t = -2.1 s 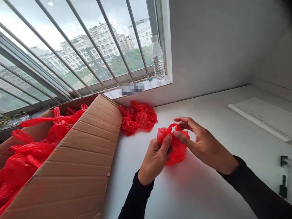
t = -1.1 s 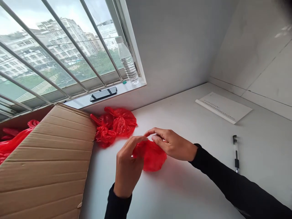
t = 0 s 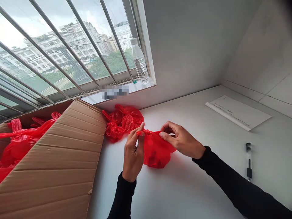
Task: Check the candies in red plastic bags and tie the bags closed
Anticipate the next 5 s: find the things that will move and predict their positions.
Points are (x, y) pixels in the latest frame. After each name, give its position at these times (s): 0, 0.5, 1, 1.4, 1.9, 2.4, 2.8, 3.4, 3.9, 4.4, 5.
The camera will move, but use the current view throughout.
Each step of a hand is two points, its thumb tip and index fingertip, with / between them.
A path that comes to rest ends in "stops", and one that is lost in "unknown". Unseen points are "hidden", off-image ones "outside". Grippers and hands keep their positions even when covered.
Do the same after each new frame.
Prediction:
red plastic bag of candies: (156, 150) (157, 150) (158, 151) (157, 150) (152, 147) (149, 147) (155, 142) (150, 118) (153, 117) (152, 119) (152, 119)
left hand: (144, 133)/(147, 125) (142, 132)/(144, 125) (141, 132)/(144, 124) (141, 132)/(145, 124) (136, 130)/(140, 128) (133, 131)/(137, 137) (149, 130)/(148, 130) (150, 111)/(145, 104) (155, 115)/(151, 108) (137, 114)/(133, 110) (126, 121)/(121, 118)
right hand: (160, 134)/(162, 136) (159, 133)/(161, 134) (158, 140)/(156, 132) (159, 135)/(160, 137) (160, 141)/(165, 145) (165, 168)/(172, 165) (165, 164)/(167, 162) (163, 145)/(158, 135) (163, 150)/(159, 142) (163, 152)/(159, 144) (163, 155)/(158, 147)

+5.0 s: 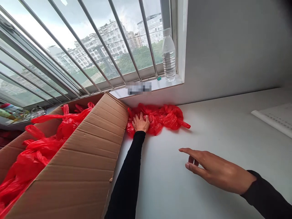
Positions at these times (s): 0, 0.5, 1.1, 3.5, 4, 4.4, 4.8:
left hand: (145, 117)/(141, 113) (154, 120)/(148, 114) (173, 121)/(170, 113) outside outside (19, 174)/(18, 170) (96, 131)/(96, 125)

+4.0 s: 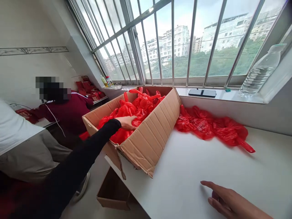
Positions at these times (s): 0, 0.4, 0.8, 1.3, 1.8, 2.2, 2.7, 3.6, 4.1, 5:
red plastic bag of candies: (184, 122) (184, 122) (184, 122) (182, 124) (211, 162) (217, 163) (227, 165) (235, 168) (236, 167) (225, 170)
left hand: (139, 103)/(135, 99) (139, 107)/(136, 105) (185, 102)/(182, 99) (190, 132)/(185, 127) (206, 162)/(211, 162) (209, 161)/(209, 147) (221, 160)/(218, 151) (221, 153)/(214, 146) (227, 153)/(225, 147) (232, 158)/(235, 153)
right hand: (210, 196)/(202, 184) (213, 197)/(202, 183) (215, 192)/(203, 177) (227, 185)/(214, 170) (229, 165)/(220, 159) (238, 165)/(232, 155) (251, 161)/(253, 165) (285, 164)/(276, 159) (271, 174)/(257, 169) (229, 171)/(227, 174)

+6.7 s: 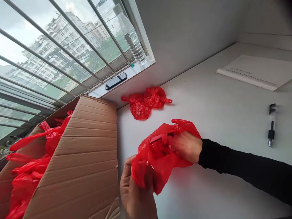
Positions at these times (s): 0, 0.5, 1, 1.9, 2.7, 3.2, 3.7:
red plastic bag of candies: (161, 155) (171, 150) (167, 150) (169, 151) (169, 149) stops
left hand: (137, 162)/(142, 164) (135, 165)/(141, 146) (138, 161)/(147, 172) (147, 163)/(141, 155) (140, 163)/(145, 167) (148, 160)/(135, 149) (134, 153)/(114, 141)
right hand: (172, 147)/(172, 150) (176, 132)/(179, 136) (174, 134)/(177, 139) (187, 142)/(181, 144) (184, 137)/(182, 137) (178, 135)/(176, 133) (190, 105)/(191, 107)

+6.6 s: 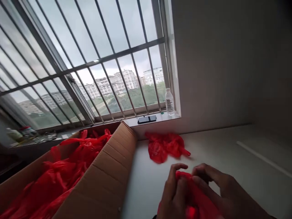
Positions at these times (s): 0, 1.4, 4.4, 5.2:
red plastic bag of candies: (194, 198) (196, 200) (102, 142) hidden
red plastic bag of candies: (157, 148) (157, 148) (157, 148) (161, 153)
left hand: (183, 176)/(185, 170) (178, 183)/(193, 172) (109, 135)/(107, 132) (166, 162)/(162, 157)
right hand: (196, 174)/(196, 184) (192, 173)/(184, 171) (189, 177)/(187, 173) (197, 168)/(191, 170)

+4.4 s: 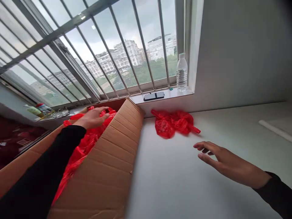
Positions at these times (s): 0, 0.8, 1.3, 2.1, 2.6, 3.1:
red plastic bag of candies: (165, 125) (167, 129) (190, 158) (194, 169) stops
left hand: (111, 110)/(109, 107) (171, 137)/(167, 133) (184, 163)/(183, 159) (183, 176)/(182, 165) (186, 174)/(183, 168) (186, 177)/(183, 169)
right hand: (198, 152)/(193, 148) (212, 145)/(203, 146) (196, 157)/(186, 151) (242, 208)/(227, 187) outside outside

